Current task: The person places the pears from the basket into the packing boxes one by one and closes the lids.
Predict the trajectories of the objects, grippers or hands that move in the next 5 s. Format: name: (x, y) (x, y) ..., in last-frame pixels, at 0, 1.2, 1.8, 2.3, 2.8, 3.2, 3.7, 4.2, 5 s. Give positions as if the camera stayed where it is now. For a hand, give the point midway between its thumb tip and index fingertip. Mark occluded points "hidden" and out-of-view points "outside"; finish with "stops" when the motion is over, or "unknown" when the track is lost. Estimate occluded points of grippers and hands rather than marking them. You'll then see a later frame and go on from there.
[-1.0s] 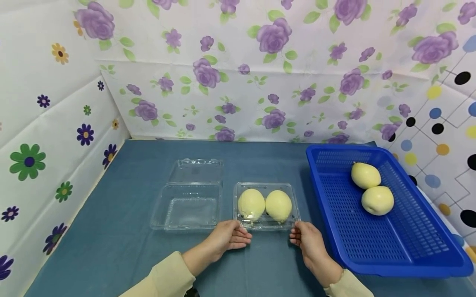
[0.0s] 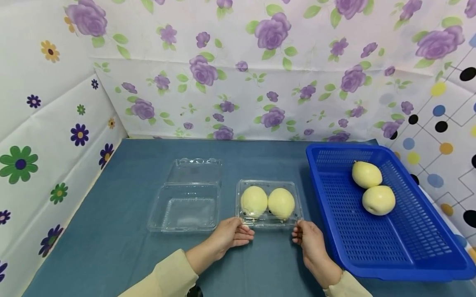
clear plastic clamshell box: (187, 199) (187, 199) (187, 199) (187, 199) (187, 199) (189, 200) (191, 200) (195, 198) (197, 198)
left hand: (244, 223) (220, 209) (185, 192) (171, 197) (172, 205) (172, 211) (174, 213) (179, 213) (180, 211)
right hand: (293, 221) (295, 202) (315, 177) (344, 161) (364, 165) (370, 174) (372, 187) (374, 194) (370, 198)

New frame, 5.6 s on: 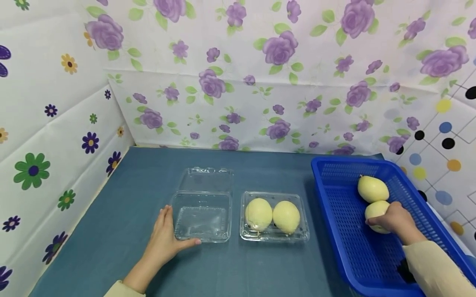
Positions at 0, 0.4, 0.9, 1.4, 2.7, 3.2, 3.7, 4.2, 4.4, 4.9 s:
round yellow pear: (379, 216) (374, 214) (369, 211) (361, 207) (337, 195) (327, 195) (316, 195) (306, 197) (304, 199) (288, 201)
right hand: (374, 214) (370, 211) (365, 207) (356, 204) (336, 191) (326, 192) (315, 190) (305, 190) (302, 191) (285, 196)

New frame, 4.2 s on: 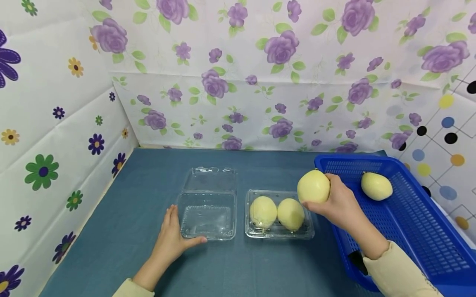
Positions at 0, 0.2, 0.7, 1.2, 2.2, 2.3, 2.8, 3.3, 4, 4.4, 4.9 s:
round yellow pear: (313, 188) (310, 190) (293, 193) (266, 195) (221, 206) (220, 206) (217, 209) (217, 213) stops
right hand: (309, 187) (306, 188) (290, 193) (262, 195) (219, 205) (218, 205) (214, 208) (214, 213) (214, 216) (212, 214) (212, 211)

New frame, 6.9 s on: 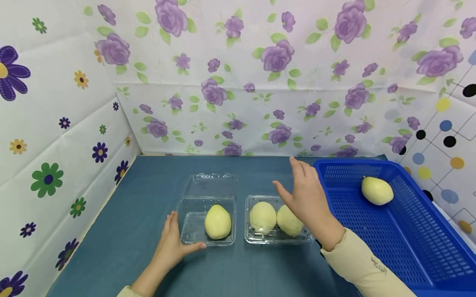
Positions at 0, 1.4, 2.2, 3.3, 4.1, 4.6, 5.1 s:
right hand: (280, 171) (331, 159) (355, 164) (364, 176) (366, 183) (366, 191) (365, 191)

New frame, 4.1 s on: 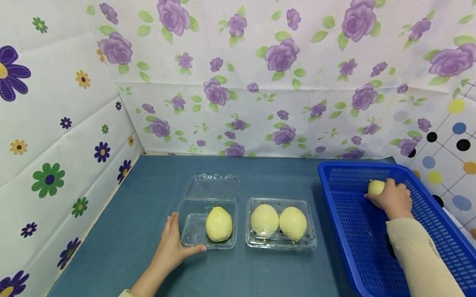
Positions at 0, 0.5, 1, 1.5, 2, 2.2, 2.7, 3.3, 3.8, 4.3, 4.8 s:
yellow pear with stem: (379, 192) (377, 193) (377, 194) (376, 196) (373, 198) (371, 198) (366, 197) (367, 191) (367, 190) (360, 184) (348, 180)
right hand: (372, 187) (372, 195) (372, 195) (371, 196) (369, 196) (367, 197) (360, 196) (361, 189) (362, 187) (354, 184) (343, 180)

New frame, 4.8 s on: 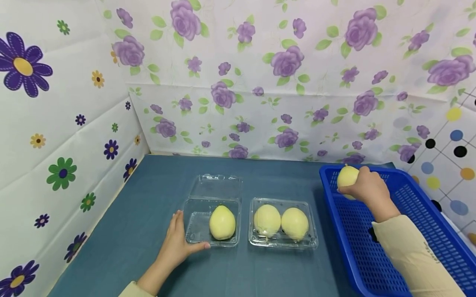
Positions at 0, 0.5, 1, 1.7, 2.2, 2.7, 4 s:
yellow pear with stem: (350, 181) (339, 181) (325, 180) (308, 184) (298, 190) (286, 198) (243, 211)
right hand: (344, 182) (334, 181) (320, 181) (303, 184) (294, 191) (282, 198) (240, 211)

